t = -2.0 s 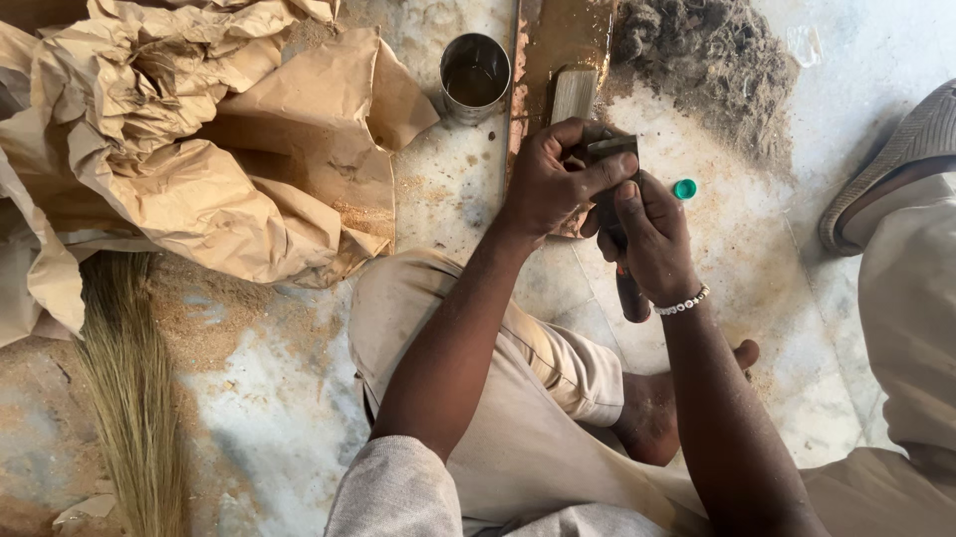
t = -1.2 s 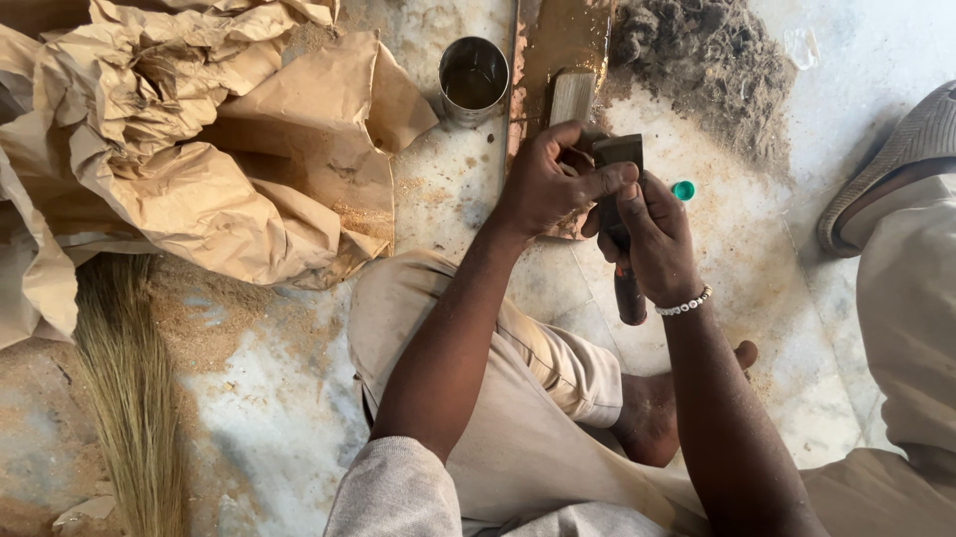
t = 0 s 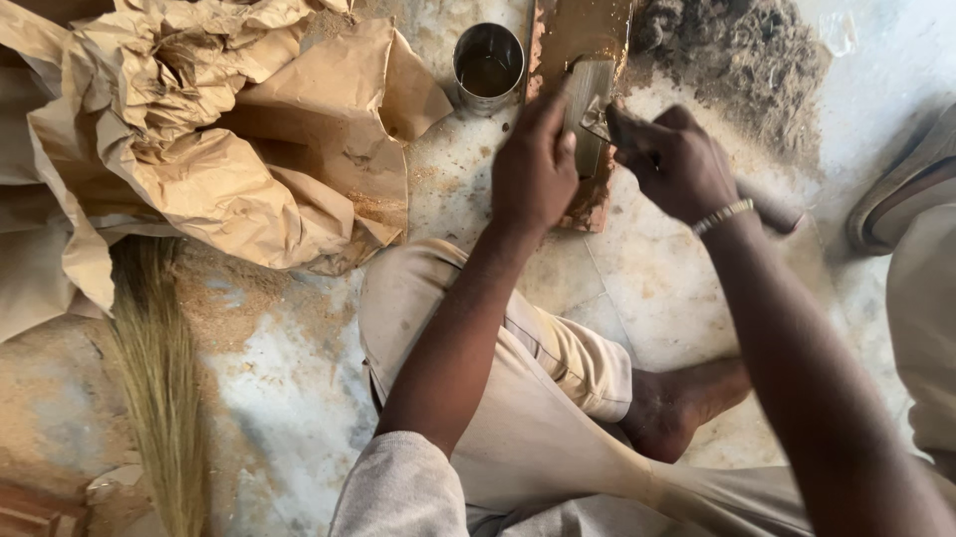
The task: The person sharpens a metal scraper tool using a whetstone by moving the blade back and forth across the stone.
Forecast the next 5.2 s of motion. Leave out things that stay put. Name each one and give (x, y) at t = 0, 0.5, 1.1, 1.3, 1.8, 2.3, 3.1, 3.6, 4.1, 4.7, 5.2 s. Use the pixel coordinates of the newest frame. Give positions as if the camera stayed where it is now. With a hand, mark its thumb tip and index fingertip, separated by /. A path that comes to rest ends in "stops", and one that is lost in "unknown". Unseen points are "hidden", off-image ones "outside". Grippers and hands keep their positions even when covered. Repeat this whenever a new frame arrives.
metal scraper with dark handle: (687, 169) (707, 190) (711, 144) (730, 104) (730, 84) (743, 94) (744, 170) (755, 140) (751, 114) (730, 122) (683, 216)
left hand: (575, 127)/(567, 74) (583, 249)/(597, 152) (601, 210)/(595, 106) (612, 187)/(604, 69) (619, 170)/(610, 53) (622, 177)/(617, 56) (608, 231)/(621, 117) (611, 200)/(619, 93) (618, 171)/(635, 54) (617, 180)/(598, 84) (593, 123)/(603, 97)
right hand: (619, 157)/(618, 129) (623, 188)/(606, 187) (625, 125)/(613, 124) (637, 96)/(625, 92) (634, 79)/(632, 67) (641, 83)/(636, 78) (651, 150)/(638, 137) (650, 133)/(633, 121) (649, 96)/(647, 105) (644, 118)/(632, 102) (685, 146)/(637, 174)

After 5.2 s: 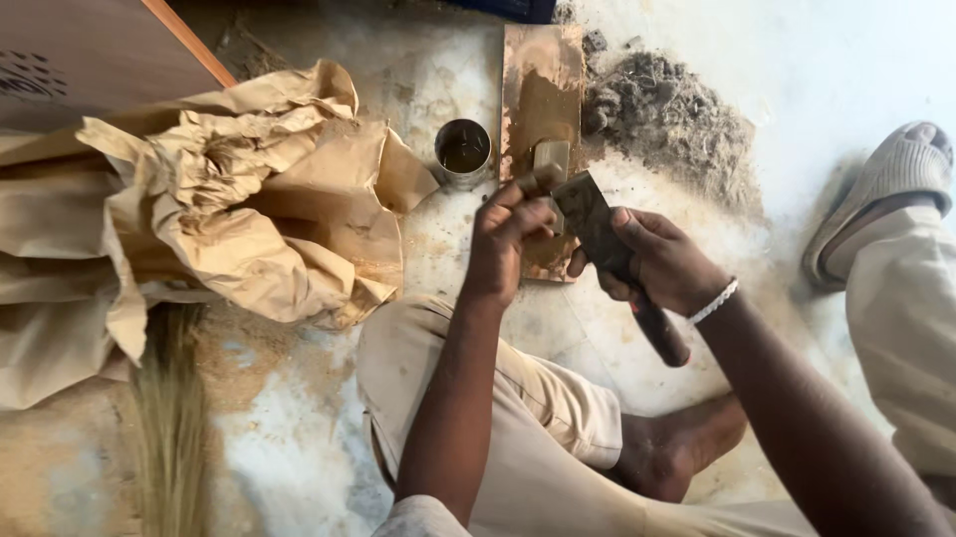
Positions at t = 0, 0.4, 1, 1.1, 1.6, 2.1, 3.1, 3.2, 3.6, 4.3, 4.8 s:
metal scraper with dark handle: (624, 272) (600, 269) (608, 262) (605, 263) (594, 266) (598, 262) (588, 273) stops
left hand: (539, 198)/(548, 176) (570, 202)/(571, 199) (556, 206)/(561, 196) (553, 207)/(557, 196) (546, 204)/(547, 201) (549, 213)/(552, 198) (563, 211)/(566, 198) (563, 204)/(564, 199) (549, 211)/(553, 203) (555, 201)/(550, 206) (570, 195)/(566, 179)
right hand: (618, 213)/(584, 237) (597, 220)/(579, 253) (610, 214)/(584, 245) (608, 216)/(583, 247) (598, 219)/(570, 243) (612, 215)/(574, 232) (590, 228)/(567, 257) (591, 226)/(566, 253) (601, 222)/(569, 243) stops

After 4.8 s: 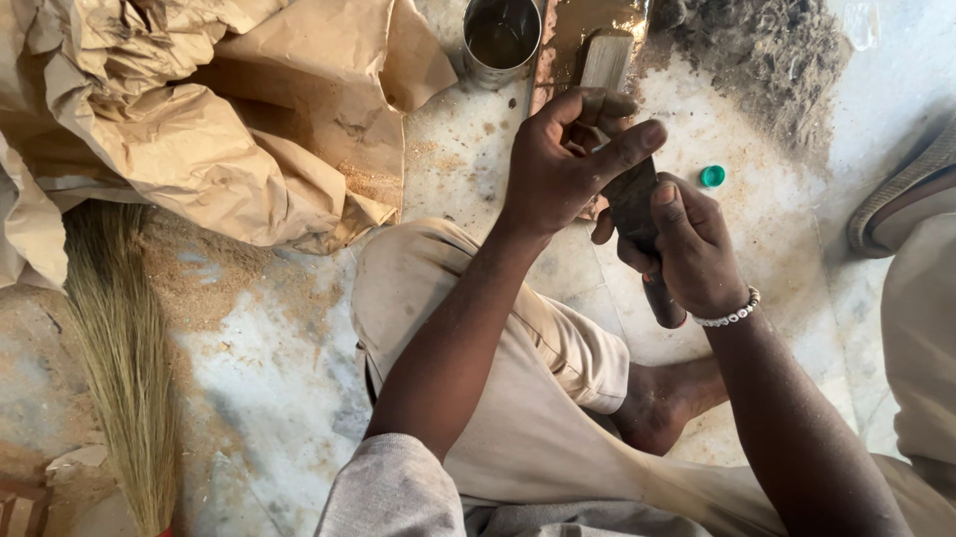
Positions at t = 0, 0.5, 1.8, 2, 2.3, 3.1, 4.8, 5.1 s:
metal scraper with dark handle: (639, 231) (645, 231) (739, 150) (735, 141) (733, 150) (759, 163) hidden hidden
left hand: (648, 137)/(633, 111) (643, 136)/(629, 113) (588, 141)/(594, 87) (587, 173)/(614, 105) (604, 217)/(592, 127) (614, 219)/(601, 135) unknown
right hand: (669, 185)/(616, 202) (677, 182)/(621, 198) (631, 139)/(630, 113) (628, 127)/(627, 116) (620, 133)/(614, 125) (617, 144)/(605, 131) unknown

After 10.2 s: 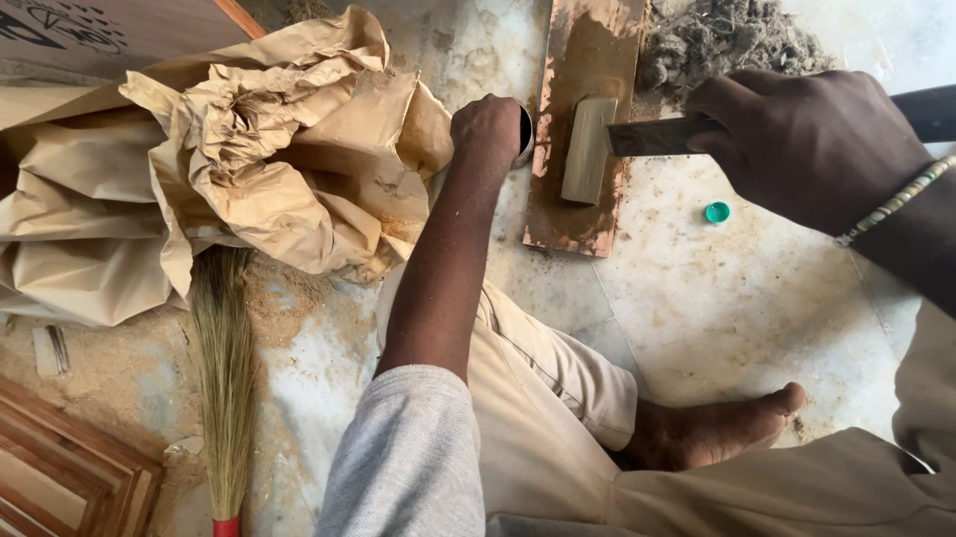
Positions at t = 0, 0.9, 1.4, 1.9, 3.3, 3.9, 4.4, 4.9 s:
metal scraper with dark handle: (784, 127) (791, 130) (652, 105) (587, 109) (713, 166) (711, 167) (746, 127) (737, 165)
small steel cup: (517, 131) (494, 130) (497, 139) (520, 157) hidden (498, 136) stops
left hand: (507, 120)/(500, 130) (583, 149)/(586, 136) (475, 103)/(460, 88) (499, 125)/(503, 114) (501, 131)/(494, 109) (607, 230)/(592, 145) (632, 209)/(620, 113) (612, 248)/(605, 146)
right hand: (692, 145)/(707, 119) (702, 145)/(705, 107) (583, 117)/(574, 98) (521, 138)/(534, 133) (629, 169)/(621, 170) (630, 177)/(610, 159) (646, 133)/(642, 129) (633, 171)/(635, 168)

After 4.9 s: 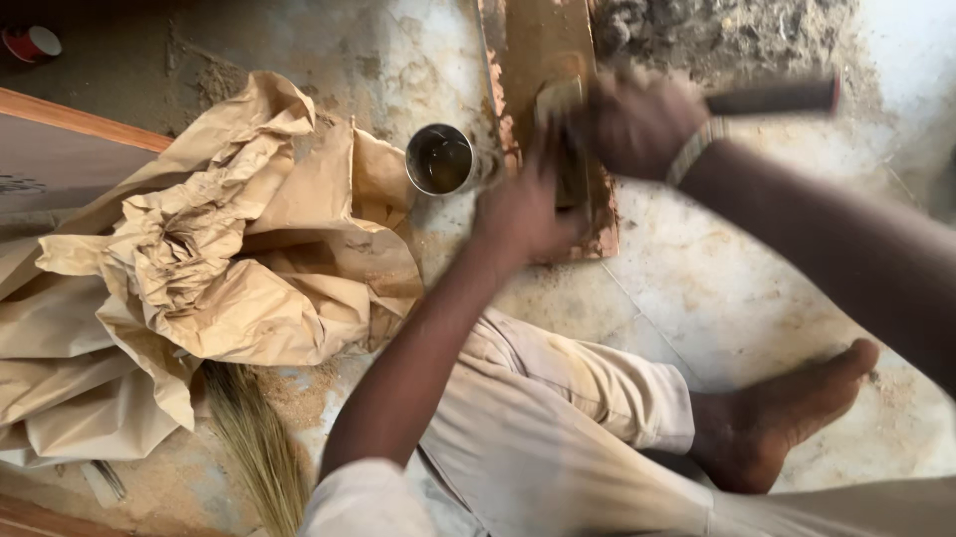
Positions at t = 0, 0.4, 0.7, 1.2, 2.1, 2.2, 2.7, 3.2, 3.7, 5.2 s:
metal scraper with dark handle: (699, 104) (718, 86) (715, 43) (691, 69) (701, 67) (706, 87) (700, 111) (696, 124) (684, 159) (653, 106)
left hand: (587, 236)/(544, 128) (617, 197)/(567, 94) (606, 195)/(561, 91) (585, 205)/(547, 107) (581, 192)/(556, 66) (582, 215)/(560, 103) (573, 214)/(558, 110) (593, 219)/(569, 133) (563, 262)/(553, 169) (578, 222)/(533, 126)
right hand: (584, 147)/(587, 138) (604, 102)/(611, 108) (597, 92)/(580, 76) (586, 107)/(573, 100) (589, 92)/(574, 83) (596, 110)/(582, 104) (598, 119)/(579, 105) (595, 121)/(599, 92) (610, 176)/(585, 173) (595, 136)/(557, 129)

